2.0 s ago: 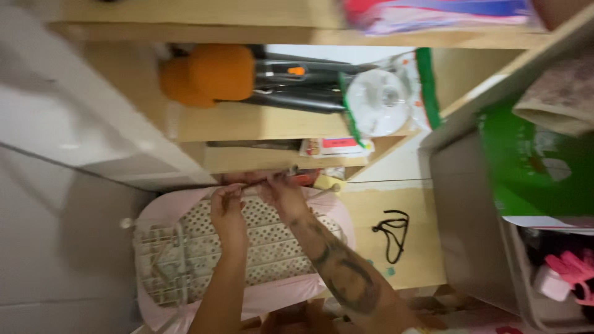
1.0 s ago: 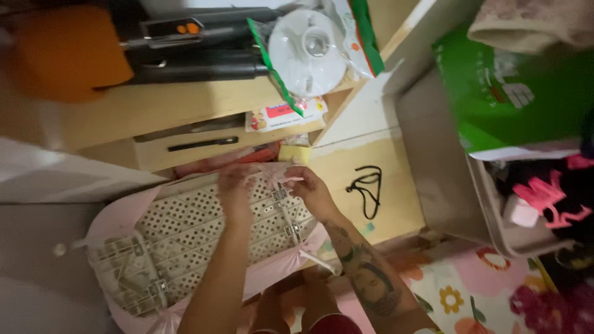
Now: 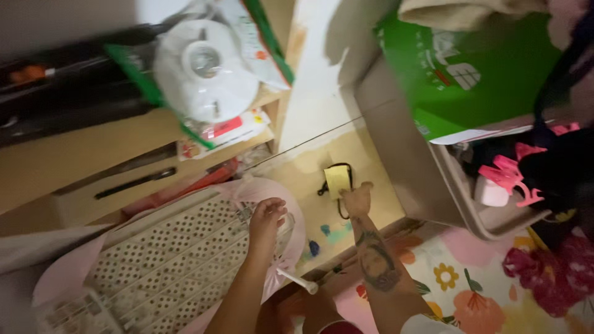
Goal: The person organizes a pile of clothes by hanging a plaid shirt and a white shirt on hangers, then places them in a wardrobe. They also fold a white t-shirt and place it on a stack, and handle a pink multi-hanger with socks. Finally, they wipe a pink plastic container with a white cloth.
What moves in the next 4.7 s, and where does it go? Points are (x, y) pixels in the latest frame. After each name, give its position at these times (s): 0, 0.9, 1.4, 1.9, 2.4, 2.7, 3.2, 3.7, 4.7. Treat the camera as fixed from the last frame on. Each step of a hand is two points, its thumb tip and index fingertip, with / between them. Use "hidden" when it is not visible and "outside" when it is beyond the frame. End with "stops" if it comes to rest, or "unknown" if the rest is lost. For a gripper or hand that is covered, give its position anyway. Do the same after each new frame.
small ironing board with pink cover: (176, 269) (159, 273) (159, 273) (159, 273) (159, 273) (159, 273) (161, 284) (182, 276) (263, 268)
yellow notepad: (337, 180) (273, 218) (107, 223) (68, 179) (65, 183) (87, 196) stops
black cord: (342, 190) (247, 190) (19, 210) (12, 186) (94, 147) (140, 173) stops
left hand: (281, 210)/(279, 203) (266, 204)/(262, 187) (58, 206)/(59, 189) (31, 234)/(17, 211) (58, 231)/(57, 214) (99, 238)/(93, 223) (240, 201)/(226, 182) (232, 182)/(223, 166) (82, 212)/(136, 184)
right hand: (340, 184)/(353, 182) (265, 216)/(266, 202) (108, 211)/(87, 208) (92, 172)/(76, 158) (85, 196)/(53, 181) (148, 202)/(128, 194) (266, 209)/(250, 195) (294, 236)/(304, 204) outside

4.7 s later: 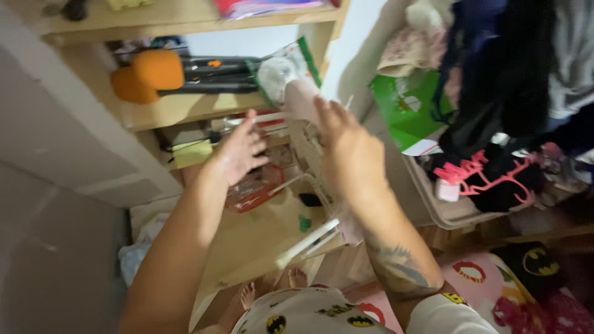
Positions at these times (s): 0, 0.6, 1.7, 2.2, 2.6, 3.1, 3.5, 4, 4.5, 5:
small ironing board with pink cover: (316, 162) (284, 185) (282, 203) (290, 214) (280, 211) (251, 225) (251, 225) (251, 225) (265, 211) (294, 201)
black sock: (310, 199) (310, 199) hidden hidden hidden (366, 185) (368, 178) (311, 169) (185, 204) (221, 194)
left hand: (251, 111)/(254, 122) (254, 167)/(252, 143) (233, 209)/(235, 181) (205, 245)/(198, 237) (247, 204)/(239, 183) (362, 208)/(365, 188) (366, 209)/(369, 191) (310, 173)/(302, 173) (174, 202)/(160, 206) (211, 193)/(206, 194)
right hand: (330, 139)/(321, 96) (322, 170)/(322, 167) (363, 214)/(359, 214) (363, 208)/(392, 217) (359, 192)/(386, 191) (371, 200)/(368, 196) (366, 194)/(366, 190) (344, 183)/(348, 178) (333, 174)/(345, 181) (359, 173)/(385, 167)

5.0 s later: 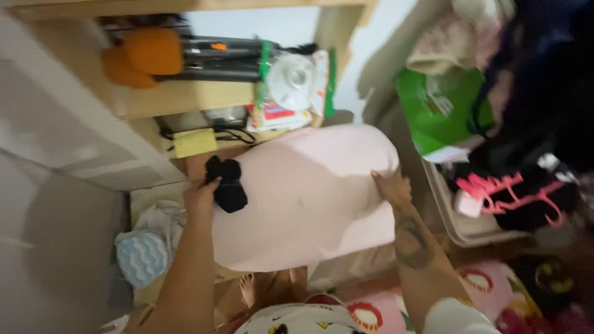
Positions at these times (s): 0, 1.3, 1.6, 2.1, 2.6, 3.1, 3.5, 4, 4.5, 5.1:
black sock: (226, 184) (464, 206) (481, 220) stops
white sleeveless shirt: (165, 221) (165, 221) (165, 221) (165, 221) (165, 221) (165, 221) (166, 226) (146, 215) (217, 149) (287, 193)
blue and white wavy-patterned cloth: (141, 256) (141, 256) (141, 256) (141, 256) (141, 256) (108, 193) (109, 218) stops
left hand: (216, 182)/(211, 182) (445, 225)/(441, 214) (436, 207)/(434, 196) (224, 201)/(221, 193) (135, 261)/(133, 251) (166, 249)/(167, 246) (198, 254)/(197, 244) (123, 201)/(117, 195) (90, 151)/(53, 60) (284, 166)/(258, 91)
right hand: (374, 173)/(402, 169) (495, 228)/(498, 208) (466, 219)/(470, 209) (254, 197)/(239, 192) (159, 238)/(154, 232) (151, 173)/(146, 169) (172, 196)/(160, 192) (166, 230)/(159, 218) (320, 140)/(317, 136) (358, 145)/(322, 135)

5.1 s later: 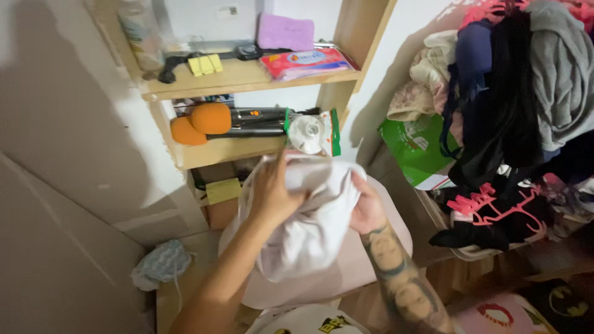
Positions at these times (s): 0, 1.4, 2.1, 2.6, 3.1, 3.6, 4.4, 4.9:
white sleeveless shirt: (306, 213) (335, 197) (344, 182) (335, 168) (308, 234) (301, 234) (368, 217) (476, 273)
left hand: (302, 195)/(283, 146) (338, 159)/(350, 154) (266, 183)/(282, 167) (208, 153)/(205, 141) (209, 278)/(202, 275) (201, 233)/(200, 235) (350, 209)/(341, 191) (460, 254)/(470, 245)
right hand: (351, 176)/(326, 172) (365, 183)/(356, 172) (454, 145)/(436, 137) (485, 162)/(471, 149) (388, 254)/(390, 239) (403, 202)/(393, 202) (405, 231)/(425, 222) (497, 285)/(477, 267)

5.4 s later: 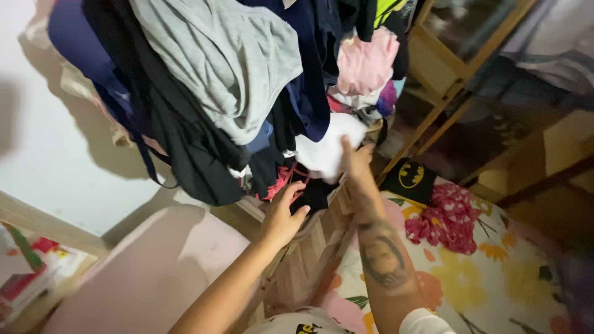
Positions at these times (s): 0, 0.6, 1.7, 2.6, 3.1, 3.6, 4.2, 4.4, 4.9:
small ironing board with pink cover: (153, 283) (153, 283) (153, 283) (153, 283) (153, 283) (153, 283) (153, 283) (153, 283) (144, 320)
white sleeveless shirt: (328, 144) (323, 125) stops
white power strip with cable: hidden hidden outside (51, 300) (166, 239) (196, 263) (188, 257) (203, 211) (212, 209)
left hand: (306, 209)/(300, 185) (152, 247)/(136, 227) outside outside outside (119, 324)/(94, 309) (94, 266)/(87, 263) (91, 258)/(83, 253) (105, 282)/(70, 288)
right hand: (346, 138)/(359, 134) (156, 239)/(142, 212) outside outside (125, 224)/(124, 213) (197, 238)/(186, 234) (214, 263)/(183, 242) (212, 219)/(213, 210) (216, 199)/(215, 203)

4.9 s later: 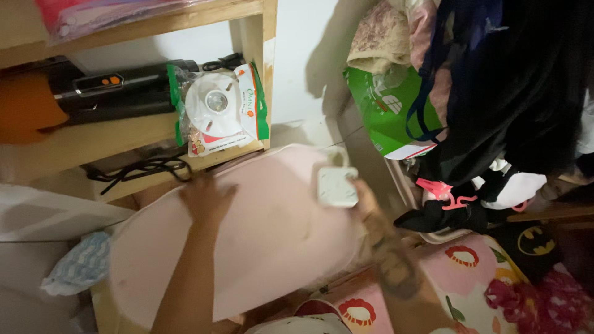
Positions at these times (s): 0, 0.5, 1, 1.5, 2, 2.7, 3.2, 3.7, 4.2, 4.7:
small ironing board with pink cover: (237, 237) (206, 249) (211, 244) (211, 244) (211, 244) (207, 229) (183, 235) (176, 248) (220, 235) (223, 239)
white power strip with cable: (337, 186) (316, 194) (339, 173) (328, 188) (305, 184) hidden hidden hidden hidden hidden
left hand: (232, 191)/(208, 177) (218, 199)/(215, 192) (265, 163)/(262, 154) (300, 187)/(299, 172) (214, 218)/(209, 203) (93, 295)/(109, 286) (65, 294)/(85, 284) (115, 283)/(131, 268) (195, 243)/(230, 252) (157, 251)/(192, 241)
right hand: (347, 182)/(340, 182) (328, 185)/(319, 185) (346, 166)/(345, 165) (339, 173)/(342, 172) (235, 213)/(242, 187) (124, 252)/(121, 227) (17, 301)/(4, 284) (60, 261)/(57, 257) (139, 225)/(132, 224) (134, 235)/(129, 233)

